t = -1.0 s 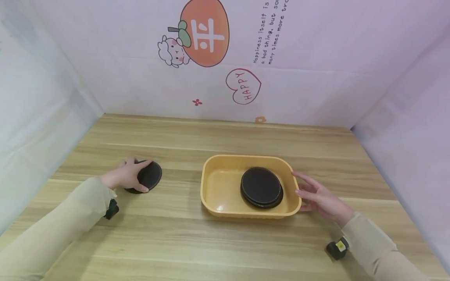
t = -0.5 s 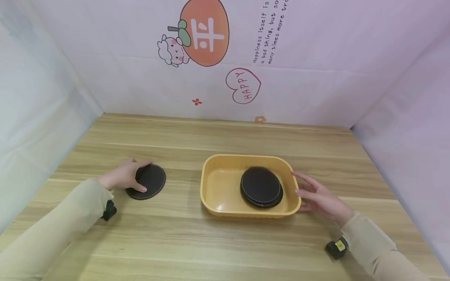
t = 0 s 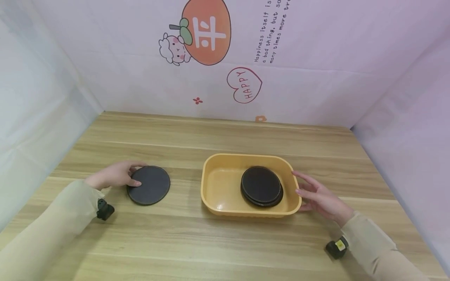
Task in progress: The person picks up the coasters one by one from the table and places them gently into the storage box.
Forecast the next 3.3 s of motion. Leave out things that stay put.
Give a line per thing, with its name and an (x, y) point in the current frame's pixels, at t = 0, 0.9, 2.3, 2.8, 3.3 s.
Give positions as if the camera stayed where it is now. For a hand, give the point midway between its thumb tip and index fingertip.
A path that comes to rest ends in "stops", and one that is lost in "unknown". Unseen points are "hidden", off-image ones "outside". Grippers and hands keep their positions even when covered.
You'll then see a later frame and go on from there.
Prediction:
round black coaster: (149, 185) (150, 179) (252, 151) (264, 176) (262, 181)
left hand: (150, 176) (143, 172) (244, 140) (258, 162) (255, 169)

